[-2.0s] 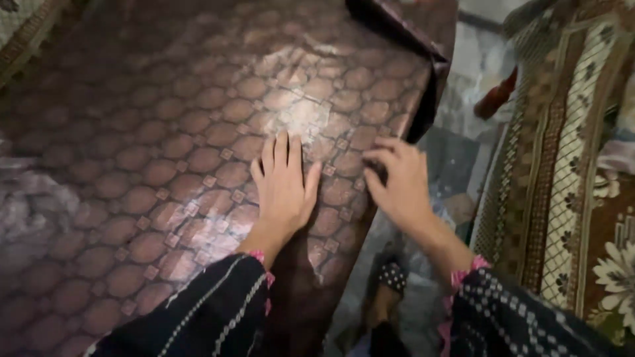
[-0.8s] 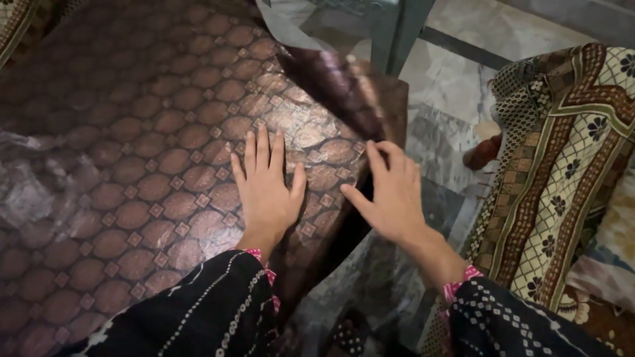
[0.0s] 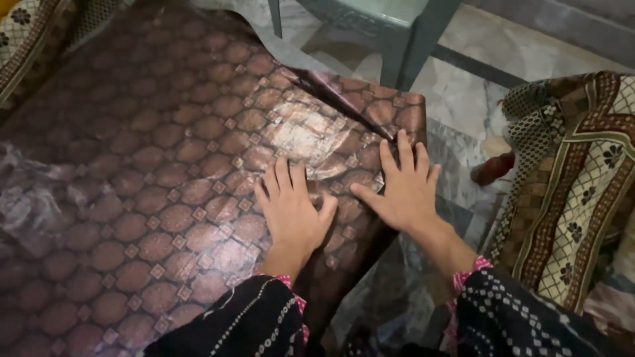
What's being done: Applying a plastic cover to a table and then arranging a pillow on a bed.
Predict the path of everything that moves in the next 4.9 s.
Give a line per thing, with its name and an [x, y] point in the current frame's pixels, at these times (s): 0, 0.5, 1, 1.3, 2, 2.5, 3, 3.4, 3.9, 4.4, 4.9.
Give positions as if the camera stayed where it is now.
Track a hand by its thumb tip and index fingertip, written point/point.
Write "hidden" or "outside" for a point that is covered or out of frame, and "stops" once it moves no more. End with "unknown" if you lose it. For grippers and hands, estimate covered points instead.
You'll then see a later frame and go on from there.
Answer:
brown patterned plastic table cover: [184, 188] [195, 173] [198, 165] [200, 163] [196, 171] [175, 190] [157, 227] stops
left hand: [330, 195]/[298, 163] [330, 172]/[301, 138] [331, 168]/[304, 133] [332, 167]/[307, 135] [328, 173]/[304, 140] [296, 247]/[269, 204] [277, 282]/[243, 244] [270, 296]/[234, 259] [262, 305]/[225, 269] [232, 338]/[202, 297] outside/[191, 341]
right hand: [356, 191]/[386, 144] [391, 152]/[406, 118] [374, 157]/[402, 127] [370, 155]/[411, 113] [329, 203]/[354, 161] [354, 200]/[377, 157] [305, 256]/[327, 205] [295, 295]/[315, 243] [268, 342]/[291, 289] outside/[253, 329] outside

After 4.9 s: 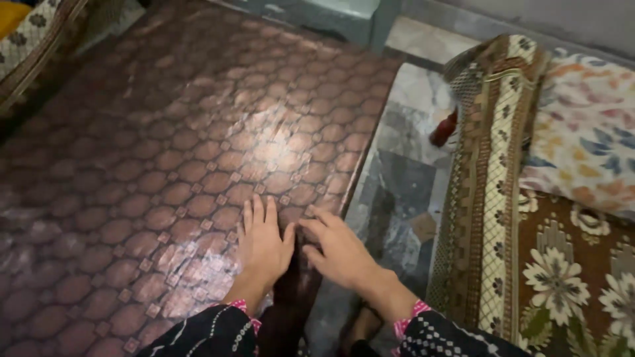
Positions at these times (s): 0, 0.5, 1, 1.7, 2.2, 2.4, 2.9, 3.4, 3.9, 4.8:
pillow in colorful leaf-print case: [587, 134] [587, 134] [587, 134] [587, 134] [587, 134] [587, 134] outside outside outside hidden
left hand: [293, 226]/[268, 196] [367, 128]/[346, 114] [529, 35]/[504, 36] outside [590, 93]/[582, 99] [549, 123]/[542, 128] [530, 141]/[529, 142] outside outside outside
right hand: [308, 251]/[305, 219] [474, 183]/[472, 160] outside outside outside [623, 160]/[625, 158] [634, 173]/outside outside outside outside

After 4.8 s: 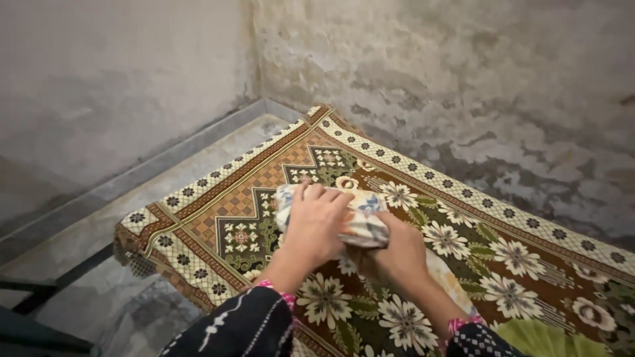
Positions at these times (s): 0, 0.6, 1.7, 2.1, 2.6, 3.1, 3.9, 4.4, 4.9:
pillow in colorful leaf-print case: [352, 218] [378, 245] [430, 310] [464, 337] [446, 335] [444, 309] [368, 276] [345, 279] [329, 277]
left hand: [341, 242]/[350, 204] [397, 244]/[400, 237] [415, 283]/[414, 282] [472, 302]/[478, 301] [388, 334]/[382, 307] [418, 255]/[416, 244] [342, 236]/[319, 243] [298, 254]/[280, 234] [252, 249]/[239, 253]
right hand: [351, 245]/[365, 223] [459, 287]/[461, 239] outside [498, 340]/[514, 298] [526, 337]/[514, 315] [518, 321]/[529, 288] [396, 306]/[396, 293] [366, 305]/[366, 295] [337, 291]/[338, 282]

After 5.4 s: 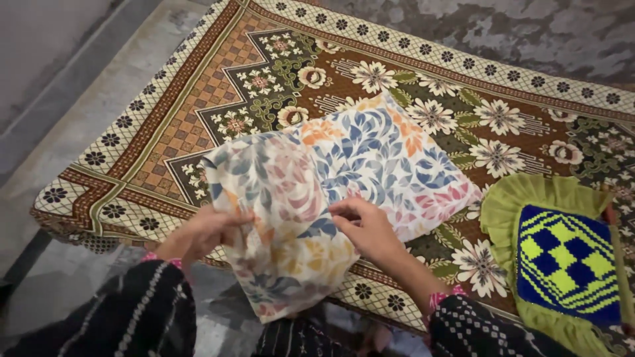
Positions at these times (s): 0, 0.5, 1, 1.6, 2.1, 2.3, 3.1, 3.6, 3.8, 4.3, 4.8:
pillow in colorful leaf-print case: [322, 193] [356, 186] [440, 187] [453, 213] [467, 233] [487, 242] [495, 250] [499, 245] [485, 242] [488, 242] [464, 229]
left hand: [251, 219]/[247, 225] [286, 155]/[287, 154] [364, 158]/[367, 150] [395, 217]/[387, 209] [395, 225]/[393, 213] [415, 220]/[423, 205] [450, 228]/[454, 205] [445, 196]/[429, 180] [398, 195]/[406, 176] [471, 185]/[429, 179] [454, 211]/[454, 218]
right hand: [334, 220]/[331, 210] [336, 222]/[361, 189] [518, 153]/[511, 143] [521, 211]/[509, 206] [567, 186]/[555, 192] [572, 189]/[573, 185] [512, 236]/[520, 204] [519, 246]/[512, 219] [514, 248]/[515, 215] [501, 257]/[508, 226] [514, 264]/[508, 234]

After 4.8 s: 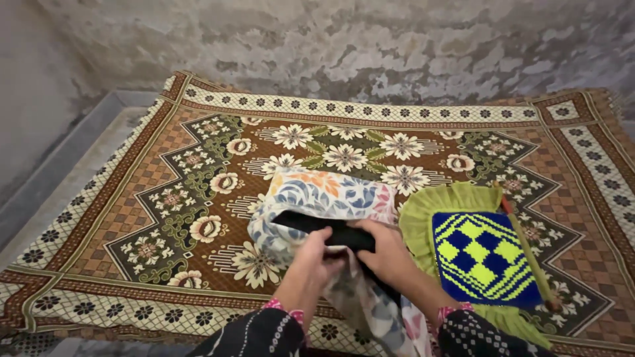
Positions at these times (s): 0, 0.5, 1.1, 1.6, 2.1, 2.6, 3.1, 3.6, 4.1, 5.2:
pillow in colorful leaf-print case: [332, 238] [327, 236] [325, 231] [316, 227] [315, 227] [321, 228] [317, 228] [319, 230] stops
left hand: [330, 226]/[337, 233] [292, 217]/[298, 217] [292, 205]/[307, 212] [371, 246]/[376, 253] [357, 253]/[359, 252] [304, 217]/[292, 203] [294, 253]/[304, 209] [283, 261]/[275, 245] [243, 236]/[250, 230] [261, 229]/[255, 231]
right hand: [361, 255]/[354, 231] [384, 292]/[401, 277] [395, 311]/[403, 288] [390, 271]/[395, 269] [389, 256]/[389, 249] [382, 253]/[392, 250] [381, 252]/[387, 243] [389, 259]/[387, 251] [378, 270]/[388, 272] [390, 249]/[391, 249]

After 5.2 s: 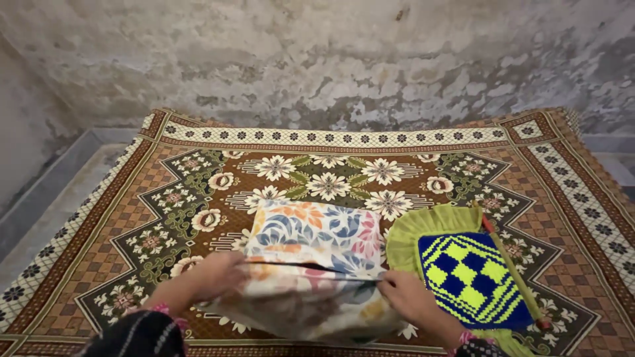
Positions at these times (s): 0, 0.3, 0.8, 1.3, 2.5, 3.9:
pillow in colorful leaf-print case: [310, 268] [308, 270] [309, 272] [308, 276] [305, 274] [303, 288]
left hand: [245, 273]/[239, 274] [285, 306]/[277, 264] [294, 292]/[293, 291] [285, 291]/[280, 285] [252, 286]/[242, 255] [206, 335]/[199, 332]
right hand: [378, 283]/[379, 282] [375, 294]/[377, 296] [378, 290]/[382, 292] [376, 292]/[383, 293] [392, 304]/[393, 293] [400, 323]/[394, 312]

